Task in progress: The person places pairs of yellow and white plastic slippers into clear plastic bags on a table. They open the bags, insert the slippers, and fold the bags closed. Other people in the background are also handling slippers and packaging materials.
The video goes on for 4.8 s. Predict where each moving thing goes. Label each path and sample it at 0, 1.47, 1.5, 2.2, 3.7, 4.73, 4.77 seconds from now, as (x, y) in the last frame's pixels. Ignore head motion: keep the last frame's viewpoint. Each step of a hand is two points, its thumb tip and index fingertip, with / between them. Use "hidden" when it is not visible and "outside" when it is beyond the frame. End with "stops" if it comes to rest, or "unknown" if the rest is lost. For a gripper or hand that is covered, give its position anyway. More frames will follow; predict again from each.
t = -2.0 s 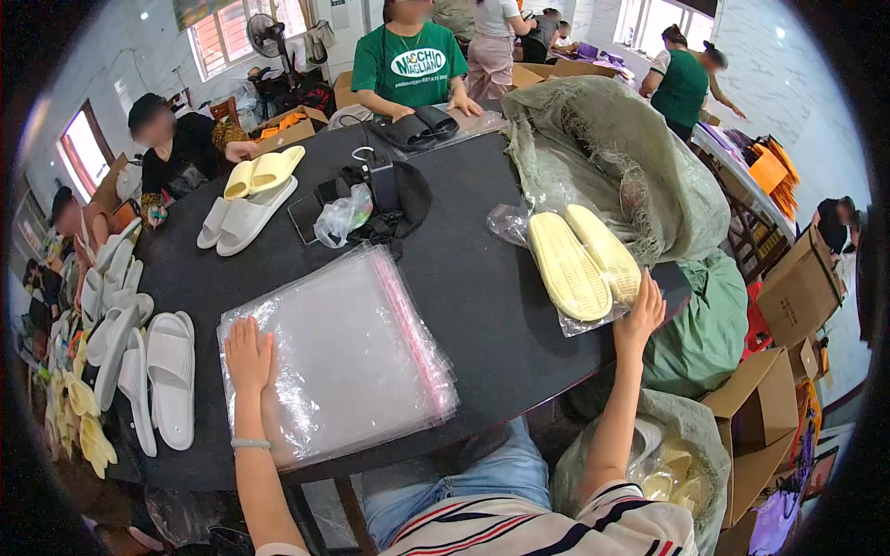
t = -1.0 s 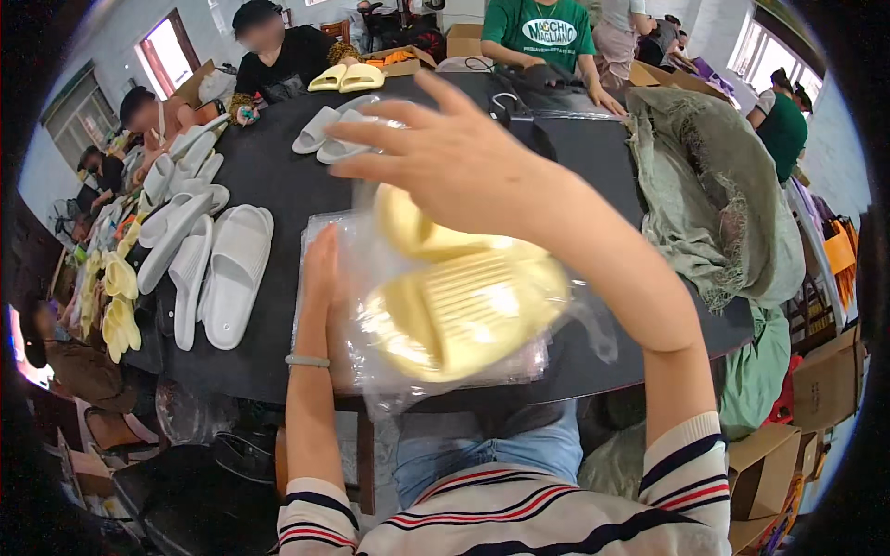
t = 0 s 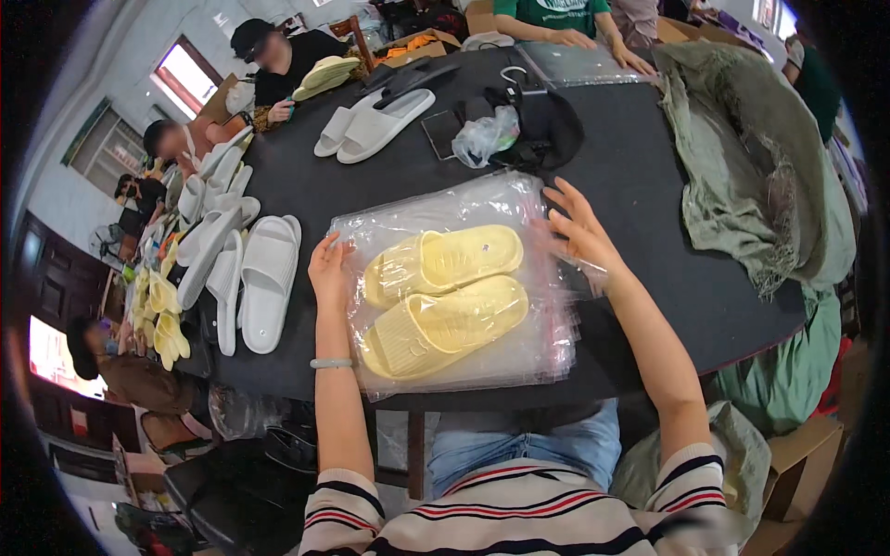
pair of yellow slippers: (445, 297) (435, 304) (436, 303) (434, 303) (496, 293) (634, 258) (635, 251)
clear plastic bag: (448, 289) (445, 292) (446, 292) (454, 292) (407, 303) (434, 296) (434, 296)
left hand: (339, 244)/(338, 233) (350, 246)/(346, 226) (350, 246)/(347, 227) (346, 313)/(334, 289) (339, 308)/(338, 289) (360, 315)/(342, 290) (359, 315)/(342, 289)
right hand: (549, 215)/(555, 186) (581, 333)/(559, 329) (581, 327)/(558, 322) (513, 325)/(491, 297) (563, 288)/(566, 280) (652, 258)/(650, 244) (649, 248)/(650, 232)

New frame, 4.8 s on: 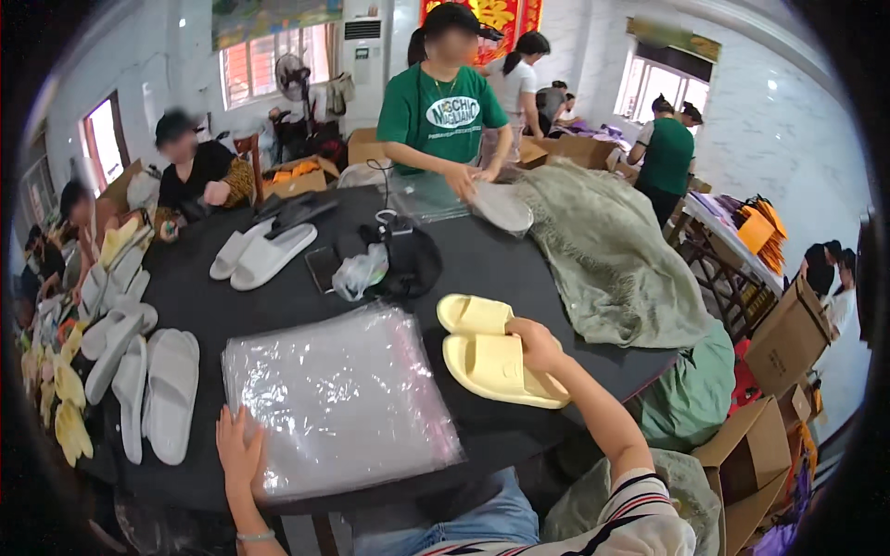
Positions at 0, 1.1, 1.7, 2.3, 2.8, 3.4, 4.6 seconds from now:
pair of yellow slippers: (498, 353) (331, 386) (337, 385) (336, 392) (102, 325) (94, 313) hidden
left hand: (260, 433)/(242, 408) (258, 432)/(241, 409) (351, 404)/(339, 385) (287, 373)/(292, 384) (57, 272)/(55, 279) (162, 338)/(146, 307) (256, 371)/(241, 352)
right hand: (509, 348)/(508, 335) (377, 377)/(376, 351) (386, 378)/(381, 362) (388, 376)/(382, 366) (389, 380)/(381, 367) (386, 386)/(382, 370) (608, 256)/(627, 228)

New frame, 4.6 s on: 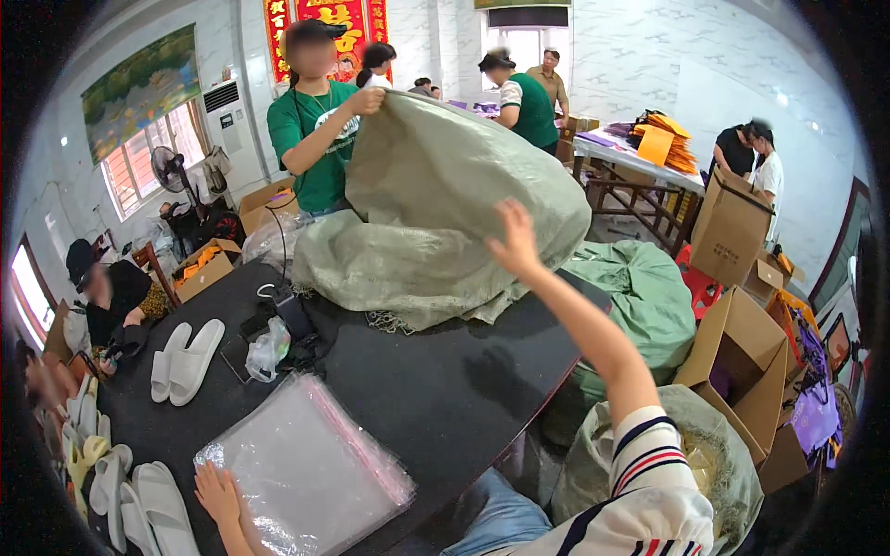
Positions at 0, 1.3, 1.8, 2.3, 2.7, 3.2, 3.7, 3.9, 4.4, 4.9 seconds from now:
pair of white slippers: hidden hidden hidden hidden (495, 256) (495, 256) (504, 261) (499, 263) (431, 312) (248, 459)
clear plastic bag: hidden hidden hidden hidden (496, 262) (496, 262) (503, 266) (498, 267) (444, 309) (255, 446)
large green woven sack: (445, 215) (414, 212) (422, 205) (443, 155) stops
right hand: (491, 241)/(499, 205) (517, 185)/(521, 188) (524, 193)/(542, 195) (512, 190)/(524, 194) (506, 198)/(526, 199) (525, 240)/(531, 243) (500, 279)/(531, 242) (494, 288)/(521, 250) (468, 304)/(475, 280) (355, 375)/(344, 346)

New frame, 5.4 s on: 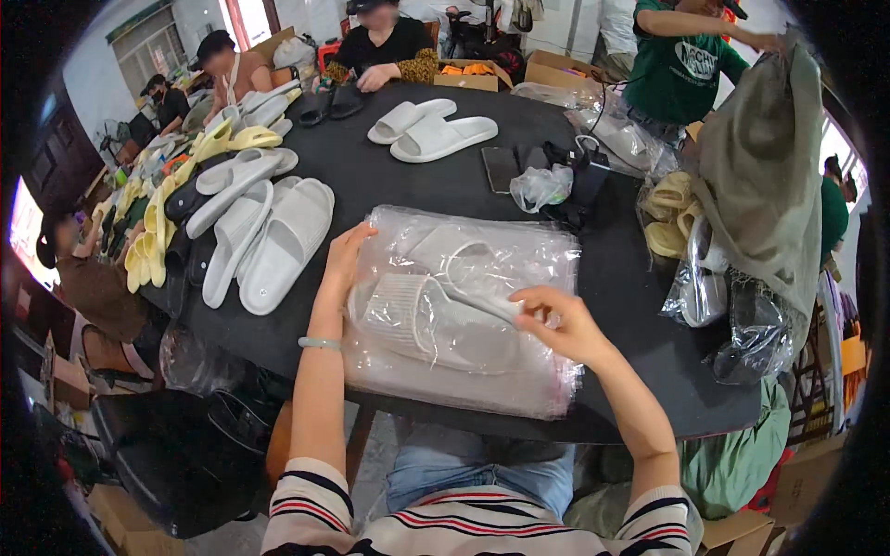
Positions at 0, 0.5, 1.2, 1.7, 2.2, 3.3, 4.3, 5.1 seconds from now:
pair of white slippers: (445, 299) (461, 298) (454, 281) (449, 299) (440, 286) (436, 291) (429, 290) (441, 288)
clear plastic bag: (452, 299) (466, 299) (469, 288) (463, 302) (455, 292) (454, 300) (453, 292) (459, 280)
left hand: (356, 229)/(366, 231) (378, 242)/(372, 232) (348, 234)/(349, 236) (350, 234)/(349, 230) (375, 231)/(368, 233) (362, 234)/(360, 236) (357, 224)/(352, 238) (366, 227)/(364, 232)
right hand: (516, 319)/(512, 301) (539, 340)/(533, 327) (575, 341)/(563, 344) (593, 348)/(543, 352) (542, 311)/(520, 315) (530, 331)/(516, 324) (512, 331)/(498, 325) (416, 296)/(421, 268)

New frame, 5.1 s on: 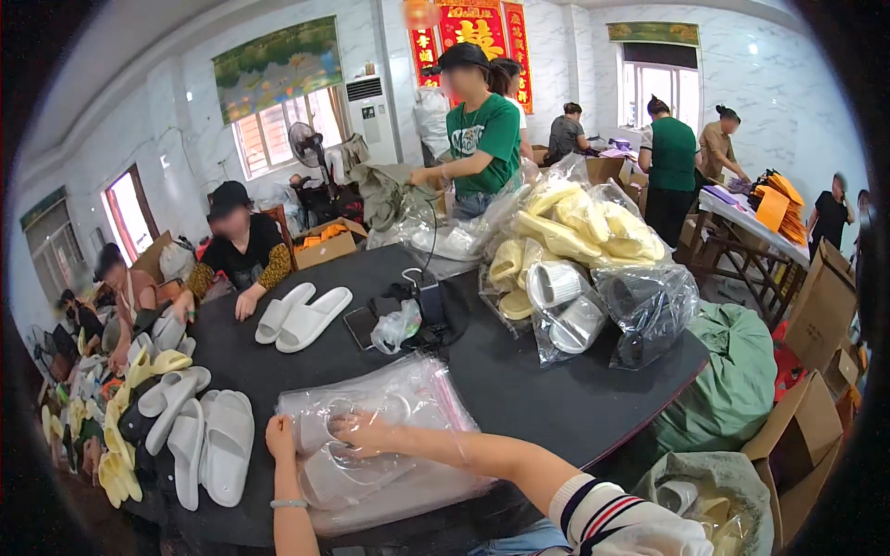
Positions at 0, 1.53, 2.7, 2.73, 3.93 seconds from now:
pair of white slippers: (355, 442) (375, 420) (420, 439) (417, 439) (388, 437)
clear plastic bag: (373, 431) (386, 466) (363, 463) (364, 463) (376, 451)
left hand: (285, 418)/(286, 423) (280, 420)/(280, 427) (283, 471)/(273, 454) (283, 473)/(273, 455) (351, 445)/(353, 435)
right hand: (341, 456)/(336, 434) (388, 435)/(389, 417) (425, 441)/(414, 429) (425, 440)/(414, 428) (437, 375)/(415, 389)

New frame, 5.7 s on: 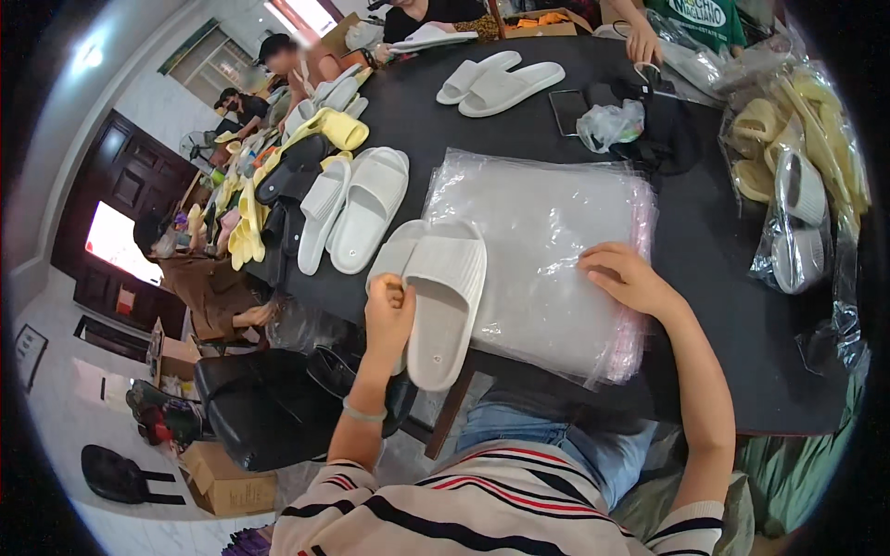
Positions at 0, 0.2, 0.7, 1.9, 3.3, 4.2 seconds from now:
pair of white slippers: (428, 295) (435, 291) (424, 291) (250, 149) hidden hidden
bagged pair of white slippers: (798, 222) (798, 222) (798, 222) (798, 222) (807, 235) (704, 229)
left hand: (415, 288)/(400, 282) (417, 294)/(392, 286) (414, 298)/(412, 292) (398, 229)/(389, 199) unknown
right hand: (597, 280)/(587, 267) (596, 280)/(586, 268) (599, 280)/(589, 267) (599, 282)/(588, 267) (790, 253)/(778, 235) (620, 164)/(581, 153)

